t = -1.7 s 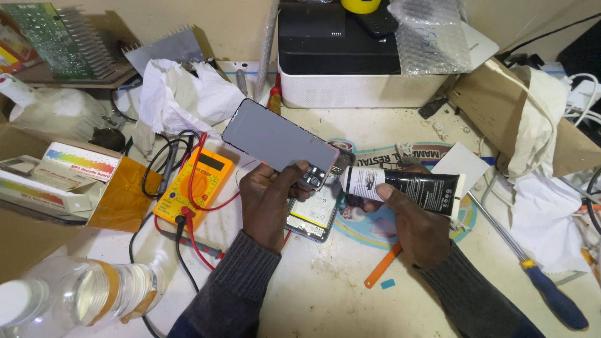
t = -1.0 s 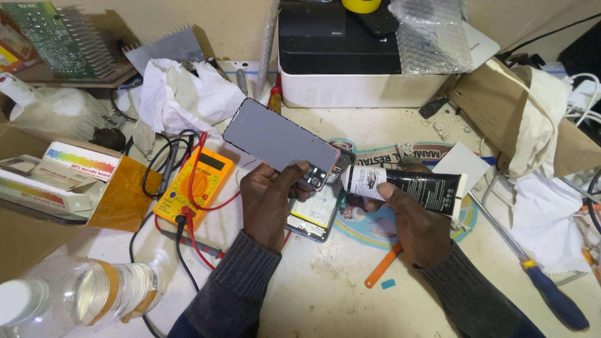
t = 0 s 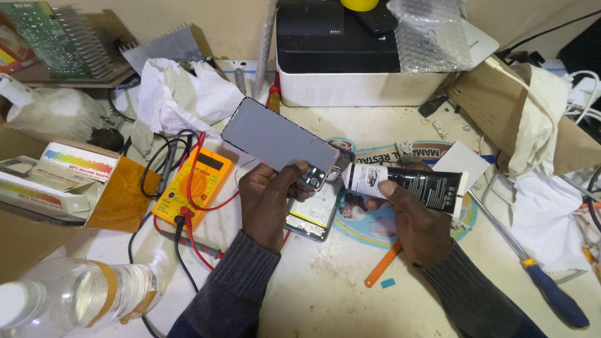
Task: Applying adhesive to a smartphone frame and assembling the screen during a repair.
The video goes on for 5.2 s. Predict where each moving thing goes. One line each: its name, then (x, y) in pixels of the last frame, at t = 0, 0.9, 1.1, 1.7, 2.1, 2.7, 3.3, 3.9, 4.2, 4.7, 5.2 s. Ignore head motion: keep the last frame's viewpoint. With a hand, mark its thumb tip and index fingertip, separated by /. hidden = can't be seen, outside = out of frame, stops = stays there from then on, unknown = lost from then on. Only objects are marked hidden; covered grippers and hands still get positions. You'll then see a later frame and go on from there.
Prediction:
right hand: (382, 188)/(393, 183) (383, 185)/(391, 182) (385, 193)/(392, 188) (388, 189)/(396, 184) (388, 186)/(397, 182) (391, 185)/(398, 181) (395, 181)/(395, 180) (398, 177)/(385, 182) stops

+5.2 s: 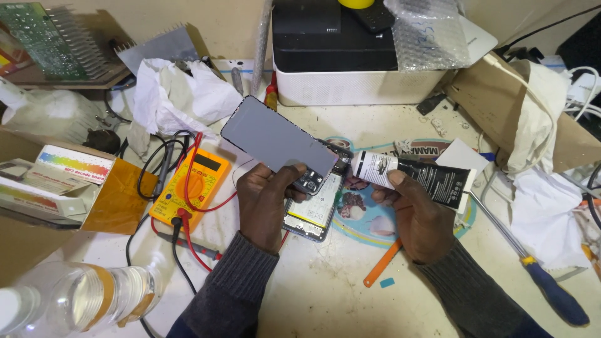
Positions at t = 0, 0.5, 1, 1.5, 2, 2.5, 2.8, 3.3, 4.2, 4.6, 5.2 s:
gray smartphone back cover: (279, 144) (281, 144) (282, 144) (280, 143) (278, 145) (263, 137) (290, 146) (309, 146) (317, 155) (312, 153) (299, 157)
black and white adhesive tube: (413, 177) (414, 176) (414, 177) (414, 177) (419, 176) (420, 173) (422, 176) (418, 180) (438, 165) (429, 175) (415, 178)
left hand: (305, 168)/(297, 178) (305, 169)/(297, 178) (306, 169)/(298, 177) (304, 168)/(298, 176) (303, 168)/(289, 166) (290, 158)/(269, 159) (313, 169)/(287, 168) (323, 172)/(301, 172) (248, 145)/(307, 137) (239, 142)/(297, 132) (238, 142)/(292, 127)
right hand: (399, 176)/(380, 182) (398, 176)/(391, 175) (398, 180)/(397, 178) (396, 179)/(392, 176) (400, 175)/(389, 177) (412, 170)/(394, 172) (435, 163)/(406, 162) (427, 166)/(400, 159) (453, 155)/(397, 152) (423, 172)/(398, 172) (409, 179)/(408, 193)

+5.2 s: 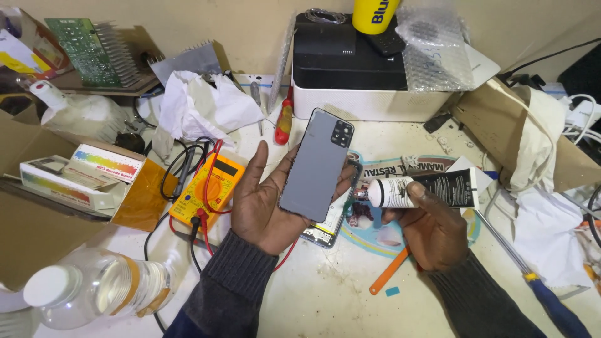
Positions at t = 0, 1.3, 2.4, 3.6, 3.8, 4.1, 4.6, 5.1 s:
gray smartphone back cover: (317, 164) (289, 162) (290, 162) (291, 163) (290, 163) (291, 163) (291, 163) (293, 170)
black and white adhesive tube: (423, 191) (408, 207) (405, 208) (408, 208) (409, 207) (410, 207) (413, 206) (420, 197)
left hand: (263, 148)/(311, 137) (241, 147)/(280, 127) (241, 148)/(280, 128) (242, 148)/(282, 127) (242, 148)/(281, 128) (242, 148)/(282, 129) (243, 147)/(282, 129) (311, 182)/(284, 149)
right hand: (417, 192)/(415, 204) (386, 206)/(392, 198) (385, 216)/(385, 205) (387, 214)/(386, 205) (386, 210)/(388, 202) (386, 211)/(388, 200) (394, 206)/(395, 198) (399, 200)/(398, 194)

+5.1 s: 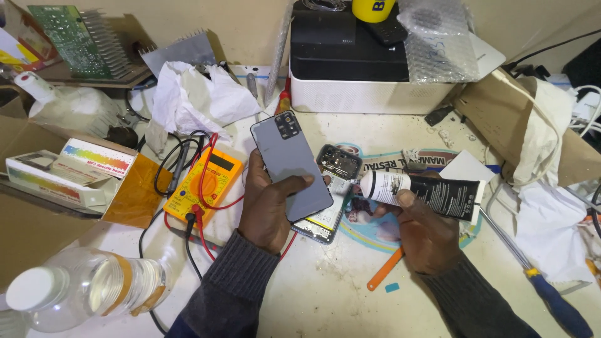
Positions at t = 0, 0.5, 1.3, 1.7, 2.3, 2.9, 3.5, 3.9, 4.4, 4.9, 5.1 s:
gray smartphone back cover: (291, 165) (315, 162) (323, 163) stops
black and white adhesive tube: (422, 192) (418, 201) (408, 198) (407, 198) (405, 200) (410, 198) (405, 200) (410, 197) stops
left hand: (309, 178)/(282, 143) (323, 182)/(305, 146) (326, 183)/(316, 162) stops
right hand: (400, 195)/(399, 189) (387, 211)/(394, 203) (387, 214)/(392, 207) (386, 211)/(391, 204) (387, 211)/(393, 203) (388, 211)/(394, 201) (388, 210)/(393, 200) stops

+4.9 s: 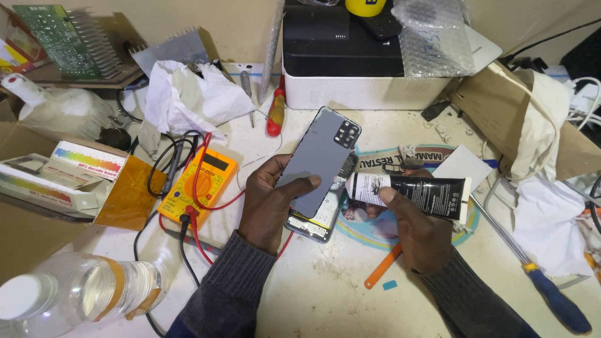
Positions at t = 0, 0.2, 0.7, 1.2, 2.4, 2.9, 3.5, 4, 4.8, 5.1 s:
black and white adhesive tube: (409, 193) (409, 193) (412, 192) (411, 192) (412, 192) (422, 181) (416, 184) stops
right hand: (388, 206)/(393, 195) (387, 205)/(393, 194) (389, 204)/(394, 192) (388, 204)/(393, 193) (390, 202)/(395, 190) (393, 190)/(397, 179) (395, 189)/(399, 178) stops

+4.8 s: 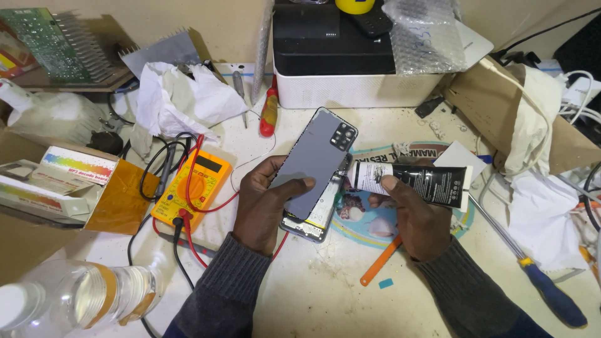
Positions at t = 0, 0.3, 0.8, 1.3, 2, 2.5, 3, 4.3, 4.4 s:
black and white adhesive tube: (410, 181) (411, 181) (413, 181) (416, 178) (417, 178) (419, 177) (420, 177) (424, 175) (425, 174)
right hand: (392, 185)/(394, 176) (392, 185)/(393, 176) (392, 184)/(393, 175) (393, 183)/(393, 176) (395, 184)/(401, 178) (397, 182)/(405, 178) (397, 184)/(402, 179) (402, 176)/(396, 178) (402, 174)/(396, 176)

